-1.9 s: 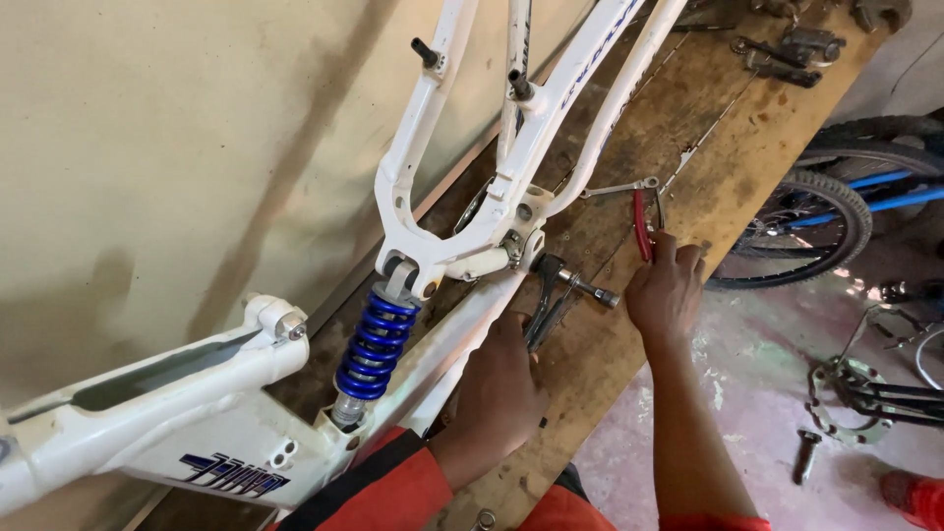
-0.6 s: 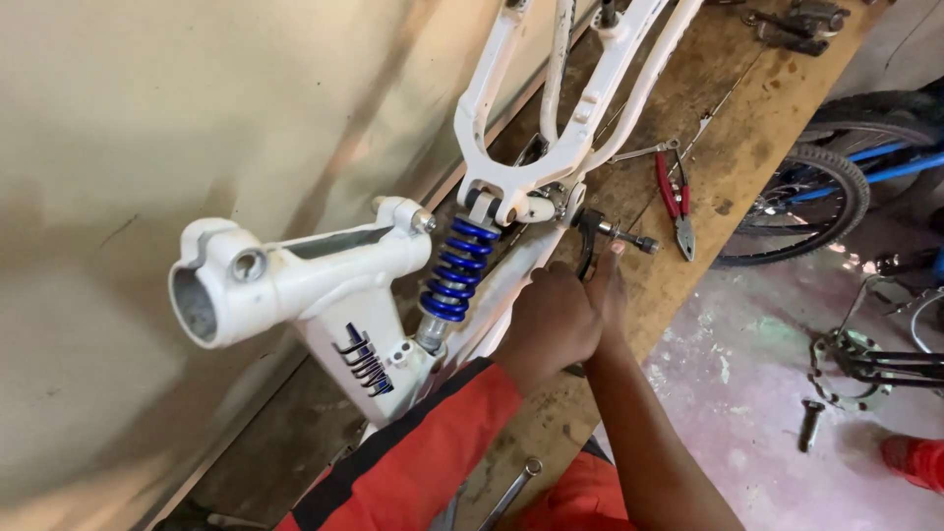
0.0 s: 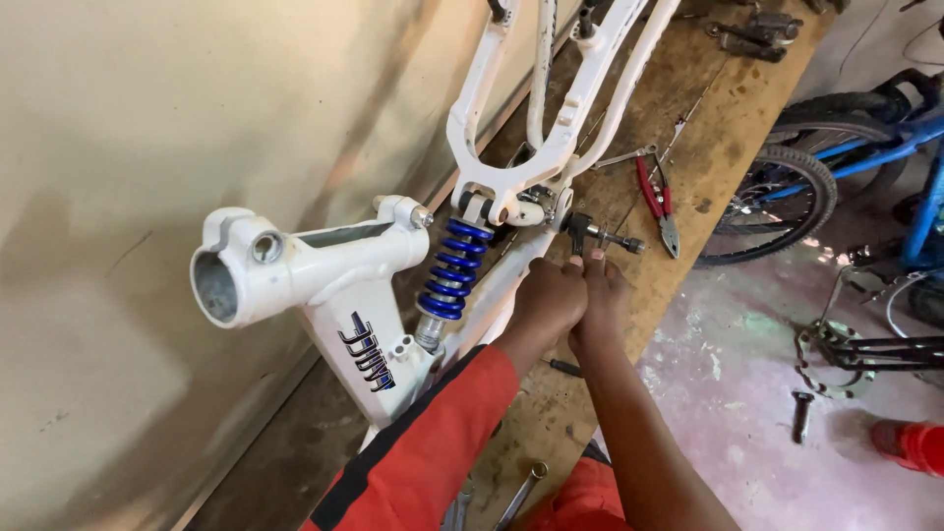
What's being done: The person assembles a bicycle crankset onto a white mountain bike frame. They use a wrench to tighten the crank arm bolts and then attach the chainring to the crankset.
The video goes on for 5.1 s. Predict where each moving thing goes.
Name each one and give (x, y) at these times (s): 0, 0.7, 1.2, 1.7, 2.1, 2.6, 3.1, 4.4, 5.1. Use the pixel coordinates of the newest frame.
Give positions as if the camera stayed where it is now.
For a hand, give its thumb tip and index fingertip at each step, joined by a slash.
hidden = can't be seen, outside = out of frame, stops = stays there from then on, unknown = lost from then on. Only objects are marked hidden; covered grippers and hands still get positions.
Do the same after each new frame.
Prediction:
crank puller with black handle: (611, 239) (613, 236) (612, 240) (611, 241) (606, 241) (608, 244) (670, 251) (687, 223) (626, 268)
black crank arm: (577, 245) (576, 241) (566, 250) (569, 254) (566, 255) (567, 260) (615, 259) (590, 272) (581, 283)
white bike frame with blue spring: (469, 233) (464, 230) (463, 231) (466, 232) (457, 231) (455, 233) (493, 221) (451, 232) (454, 236)
left hand: (582, 260)/(554, 281) (569, 262)/(559, 278) (570, 263)/(557, 285) (570, 276)/(551, 294) (558, 285)/(533, 301) (573, 285)/(560, 326) (611, 282)/(598, 309) (590, 289)/(553, 276) (588, 295)/(570, 294)
right hand: (600, 255)/(579, 272) (596, 254)/(580, 271) (603, 240)/(576, 261) (612, 244)/(582, 260) (611, 252)/(577, 269) (590, 250)/(574, 274) (654, 262)/(650, 286) (646, 236)/(650, 242) (612, 255)/(597, 278)

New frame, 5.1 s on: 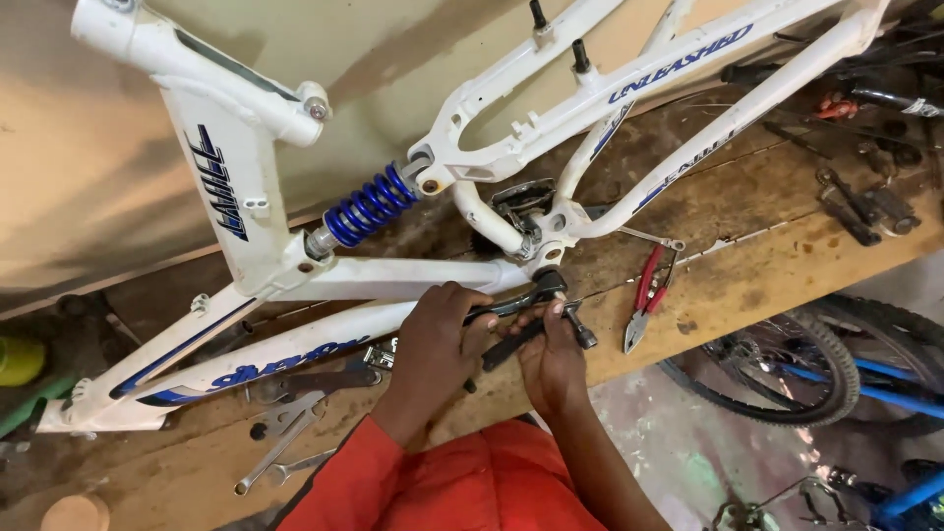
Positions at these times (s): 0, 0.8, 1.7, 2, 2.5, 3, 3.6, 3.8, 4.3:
crank puller with black handle: (558, 319) (572, 318) (581, 295) (574, 285) (569, 312) (570, 310) (569, 316) (580, 324) (577, 296)
black crank arm: (509, 304) (531, 296) (469, 315) (468, 315) (495, 317) stops
left hand: (499, 315)/(489, 305) (526, 331)/(522, 306) (595, 354)/(546, 276) (585, 355)/(538, 273) (570, 338)/(565, 290) (552, 362)/(557, 320) (546, 320)/(568, 320) (570, 306)/(575, 319) (557, 311)/(584, 301)
right hand: (560, 302)/(535, 312) (552, 318)/(563, 299) (608, 305)/(617, 276) (592, 312)/(577, 298) (571, 302)/(558, 280) (595, 293)/(582, 289) (594, 295)/(585, 291) (609, 310)/(596, 312) (588, 332)/(570, 343)

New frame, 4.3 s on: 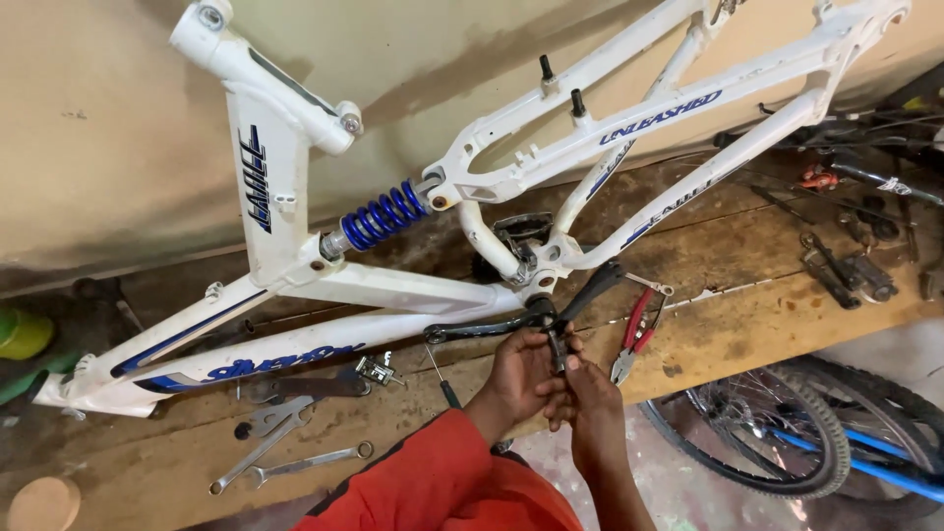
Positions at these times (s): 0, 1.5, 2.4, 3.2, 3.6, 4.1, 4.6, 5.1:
crank puller with black handle: (563, 324) (560, 351) (546, 322) (497, 313) (562, 348) (586, 339) (556, 319) (557, 317)
left hand: (544, 337)/(570, 330) (551, 365)/(548, 355) (540, 332)/(571, 319) (577, 353)/(573, 334) (554, 360)/(549, 324) (563, 326)/(567, 340) (543, 325)/(564, 340) (540, 332)/(550, 344)
right hand: (571, 359)/(554, 369) (571, 361)/(568, 365) (555, 374)/(566, 358) (573, 356)/(568, 351) (576, 353)/(571, 347) (572, 357)/(575, 351) (555, 370)/(570, 361) (552, 356)/(567, 346)

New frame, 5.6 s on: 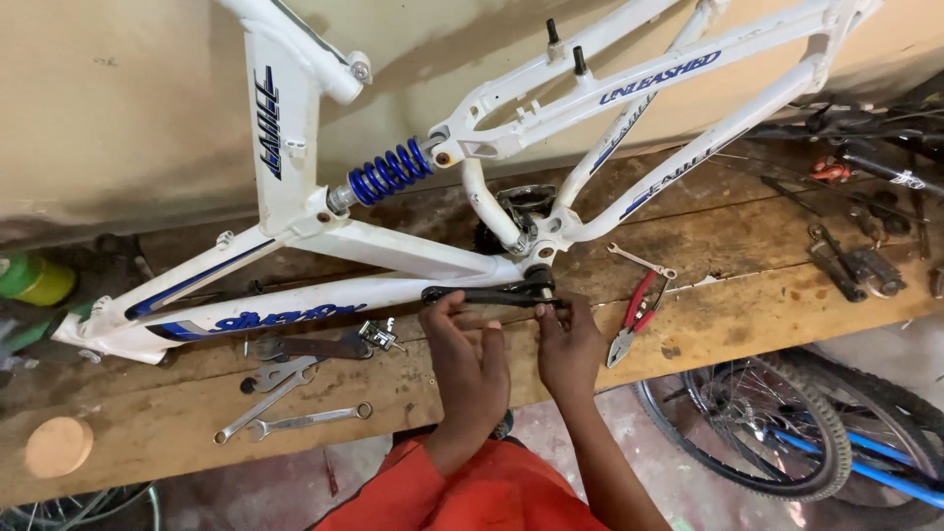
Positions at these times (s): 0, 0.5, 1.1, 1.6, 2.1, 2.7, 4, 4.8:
crank puller with black handle: (519, 299) (555, 316) (548, 323) (524, 310) (549, 320) (519, 296) (548, 322) (525, 315)
left hand: (487, 324)/(466, 299) (531, 362)/(529, 328) (486, 310)/(480, 286) (432, 262)/(432, 227) (511, 309)/(503, 280) (459, 251)/(472, 230) (507, 333)/(513, 315) (522, 379)/(527, 406)
right hand: (545, 306)/(554, 298) (544, 313)/(572, 313) (563, 300)/(525, 312) (529, 314)/(544, 293) (568, 298)/(522, 319) (529, 312)/(562, 292) (563, 302)/(512, 326) (555, 300)/(533, 318)

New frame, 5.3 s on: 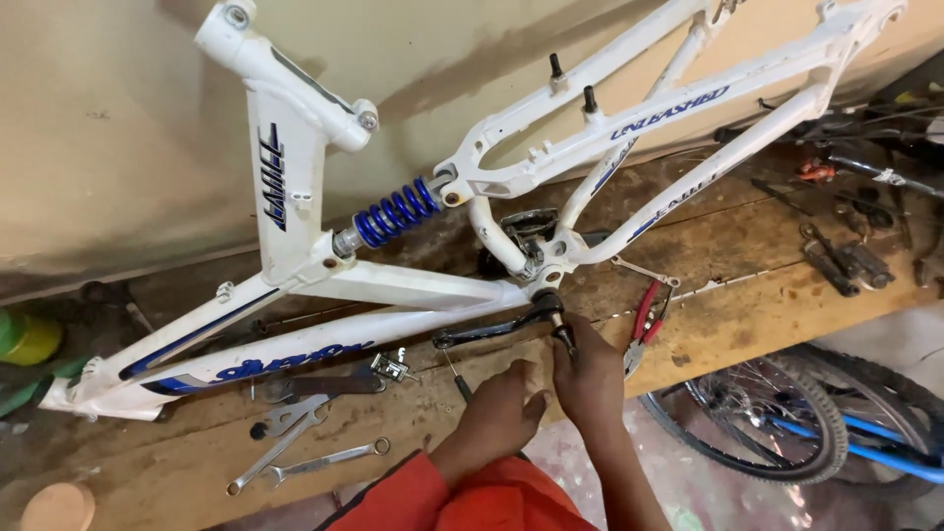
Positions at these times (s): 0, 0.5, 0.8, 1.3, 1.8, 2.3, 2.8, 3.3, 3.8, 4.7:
crank puller with black handle: (565, 338) (557, 329) (580, 320) (544, 327) (547, 344) (558, 338) (580, 334) (586, 323) (604, 312) (604, 312)
black crank arm: (494, 329) (526, 316) (524, 316) (493, 341) (493, 341) (522, 328) (525, 323) stops
left hand: (547, 394)/(534, 378) (527, 333)/(524, 309) (523, 324)/(523, 315) (494, 297)/(524, 288) (504, 376)/(503, 378) (526, 338)/(522, 314) (538, 326)/(529, 303) (528, 335)/(523, 315) (525, 335)/(520, 320) (520, 332)/(518, 320)
right hand: (559, 341)/(561, 317) (577, 325)/(541, 358) (555, 328)/(550, 337) (569, 328)/(535, 338) (544, 338)/(561, 333) (570, 316)/(556, 339) (555, 337)/(568, 335) (549, 354)/(561, 341) (550, 319)/(562, 324) (548, 323)/(566, 324)

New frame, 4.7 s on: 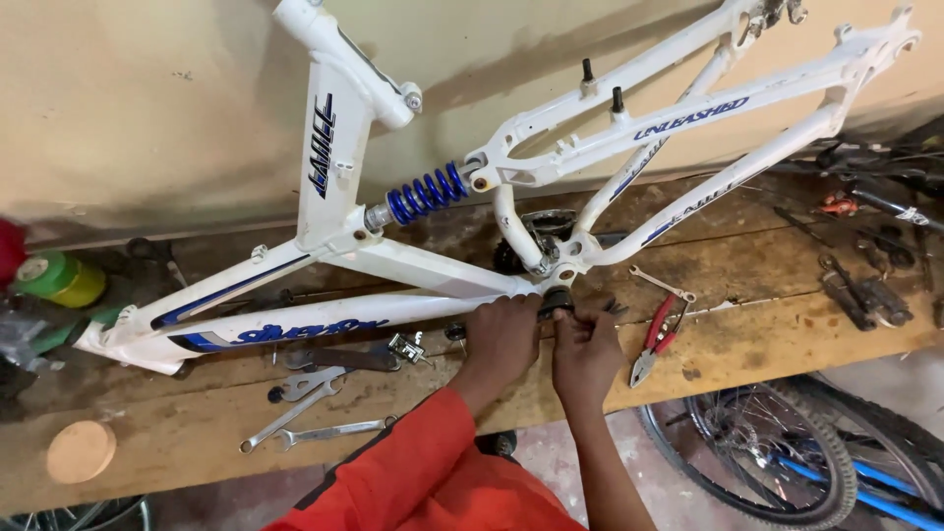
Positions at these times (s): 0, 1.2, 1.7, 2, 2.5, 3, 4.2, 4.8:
black crank arm: (543, 307) (544, 311) (545, 312) (545, 312) (544, 310) (543, 309) (543, 312) (489, 328)
left hand: (532, 323)/(531, 312) (536, 323)/(531, 315) (535, 325)/(534, 313) (536, 324)/(533, 315) (534, 323)/(531, 312) (532, 327)/(532, 313) (544, 329)/(544, 301) (582, 342)/(590, 311)
right hand: (561, 316)/(577, 319) (566, 317)/(572, 314) (568, 316)/(572, 317) (563, 317)/(572, 318) (563, 317)/(568, 316) (565, 317)/(571, 319) (575, 325)/(580, 318) (592, 332)/(588, 336)

